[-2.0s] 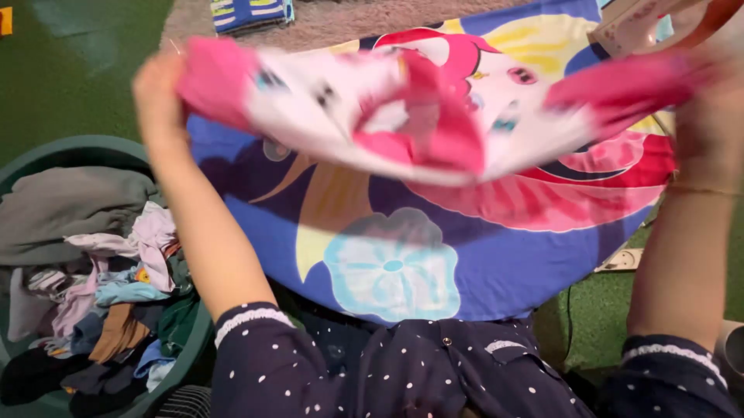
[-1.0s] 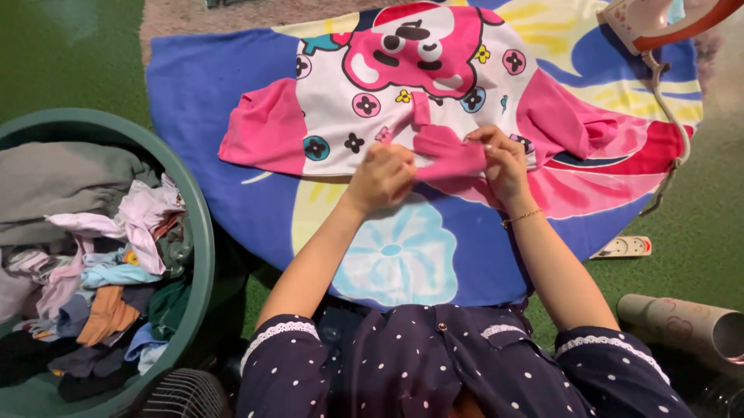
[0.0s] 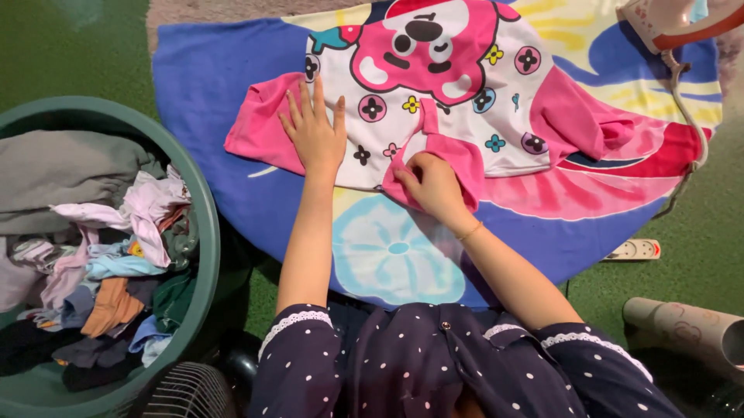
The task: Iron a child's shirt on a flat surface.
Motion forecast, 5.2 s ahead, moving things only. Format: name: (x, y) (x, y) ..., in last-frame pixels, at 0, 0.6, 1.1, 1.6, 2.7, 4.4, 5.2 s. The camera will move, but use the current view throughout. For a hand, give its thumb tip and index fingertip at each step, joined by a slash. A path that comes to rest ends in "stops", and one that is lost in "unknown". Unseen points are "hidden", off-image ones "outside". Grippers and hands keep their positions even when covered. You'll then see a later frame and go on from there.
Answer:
pink and white child's shirt with bear print: (423, 67) (421, 64) (416, 84) (420, 90) (444, 95) (492, 77) (414, 101)
left hand: (344, 102)/(319, 75) (269, 101)/(233, 94) (330, 149)/(306, 140) (336, 150)/(337, 146) (359, 98)/(346, 97) outside (215, 42)/(219, 51)
right hand: (398, 176)/(411, 173) (395, 181)/(411, 148) (466, 208)/(458, 192) (531, 135)/(528, 135) (529, 114)/(537, 96) (440, 269)/(420, 244) (631, 75)/(638, 75)

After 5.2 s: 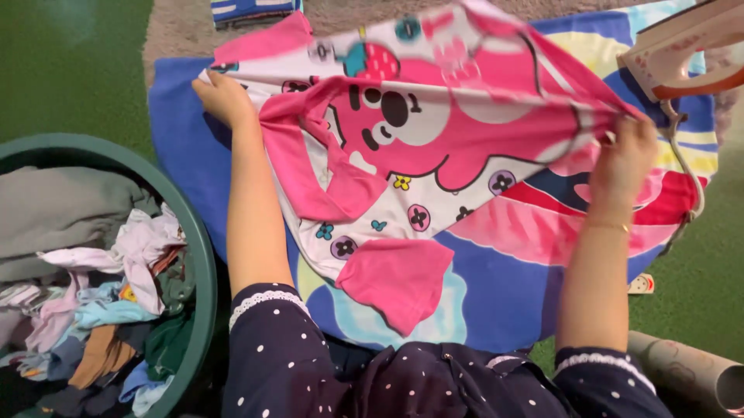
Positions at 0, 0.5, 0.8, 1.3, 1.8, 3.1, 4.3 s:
pink and white child's shirt with bear print: (413, 134) (394, 174) (383, 167) (384, 164) (397, 171) (422, 147) (416, 151)
left hand: (210, 69)/(213, 77) (237, 81)/(235, 93) (208, 95)/(203, 84) (227, 78)/(234, 85) (292, 86)/(277, 102) outside (261, 299)/(271, 295)
right hand: (625, 117)/(631, 117) (506, 125)/(509, 118) (439, 62)/(445, 47) (540, 18)/(539, 12) (563, 83)/(581, 74) outside (643, 237)/(653, 244)

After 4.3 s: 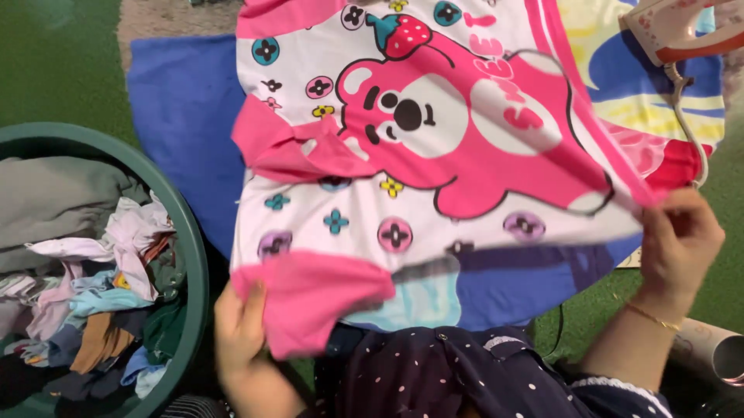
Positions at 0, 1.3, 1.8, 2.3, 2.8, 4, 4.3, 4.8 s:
pink and white child's shirt with bear print: (418, 128) (404, 147) (404, 139) (412, 125) (410, 129) (408, 117) (405, 130) (405, 132)
left hand: (265, 285)/(274, 280) (236, 7)/(236, 15) outside (395, 60)/(374, 24) (305, 9)/outside (341, 35)/outside (347, 59)/(318, 27) (329, 160)/(289, 135)
right hand: (649, 211)/(658, 218) outside outside (435, 79)/(442, 43) outside (473, 26)/outside (495, 66)/(509, 29) (554, 190)/(580, 182)

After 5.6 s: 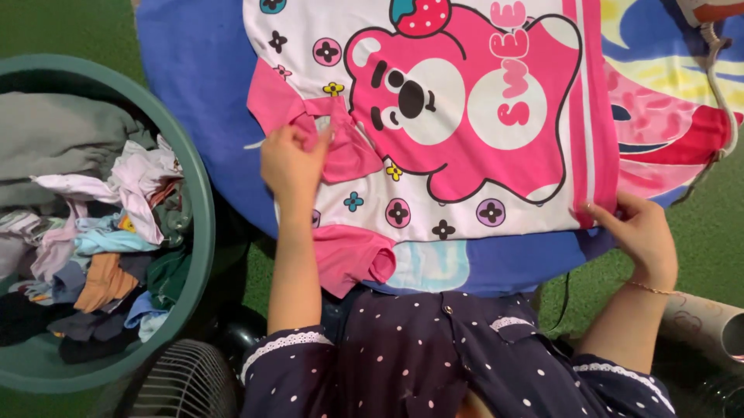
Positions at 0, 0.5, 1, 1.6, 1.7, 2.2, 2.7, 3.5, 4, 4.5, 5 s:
pink and white child's shirt with bear print: (421, 104) (418, 103) (417, 105) (419, 105) (420, 106) (421, 111) (429, 118) (443, 103) (437, 107) stops
left hand: (317, 128)/(292, 139) (212, 151)/(198, 149) (189, 110)/(176, 104) (231, 99)/(206, 85) (252, 113)/(233, 112) (293, 253)/(282, 264) (351, 283)/(343, 265) (298, 112)/(247, 105) (276, 110)/(260, 113) (371, 122)/(345, 105) (365, 183)/(329, 153)
right hand: (592, 207)/(594, 201) (594, 222)/(601, 225) (601, 226)/(597, 218) (604, 216)/(602, 222) (601, 221)/(601, 223) (611, 228)/(610, 212) (441, 192)/(445, 154) (308, 102)/(309, 90) (389, 272)/(358, 229) (371, 320)/(364, 311) (548, 109)/(573, 72)

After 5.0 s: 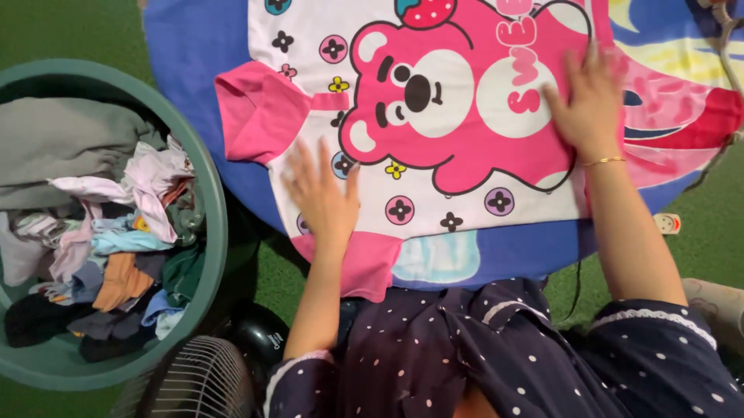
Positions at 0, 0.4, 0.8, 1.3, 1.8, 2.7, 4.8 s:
pink and white child's shirt with bear print: (425, 95) (429, 99) (425, 93) (416, 82) (408, 83) (413, 75) (411, 47)
white iron with orange handle: (728, 5) (728, 5) (728, 5) (728, 5) (728, 5) (728, 5) outside
left hand: (356, 171)/(320, 143) (300, 213)/(286, 223) (290, 217)/(282, 227) (262, 79)/(215, 76) (213, 77)/(199, 58) (355, 13)/outside outside
right hand: (538, 93)/(563, 55) (521, 92)/(548, 58) (519, 95)/(545, 57) (414, 109)/(427, 60) (298, 149)/(279, 110) (438, 2)/outside outside

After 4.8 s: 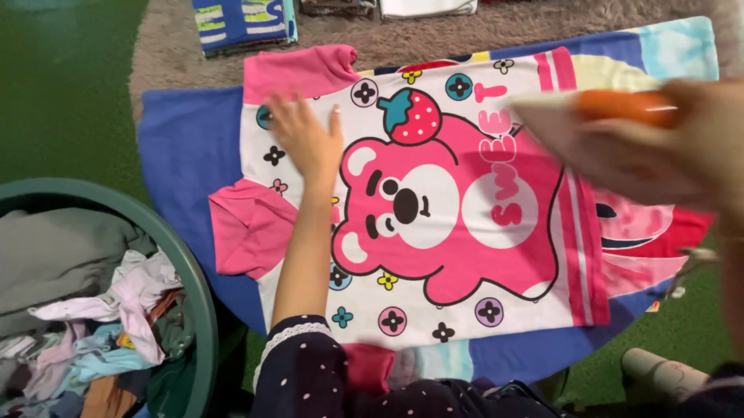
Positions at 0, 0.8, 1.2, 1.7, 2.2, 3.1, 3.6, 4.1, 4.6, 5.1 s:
white iron with orange handle: (610, 139) (463, 148) (457, 152) (430, 119) (426, 143) (472, 111) (479, 174) (503, 157) (555, 117) (585, 116)
left hand: (342, 113)/(308, 88) (352, 92)/(352, 75) (339, 92)/(349, 75) (341, 85)/(346, 68) (331, 84)/(334, 62) (355, 95)/(348, 71) (366, 102)/(354, 77) stops
right hand: (566, 128)/(596, 107) (426, 123)/(464, 114) (427, 127)/(463, 121) (399, 94)/(434, 91) (395, 119)/(433, 117) (440, 84)/(481, 86) (461, 153)/(501, 148) (486, 132)/(523, 135) (540, 79)/(579, 88) (574, 80)/(614, 89)

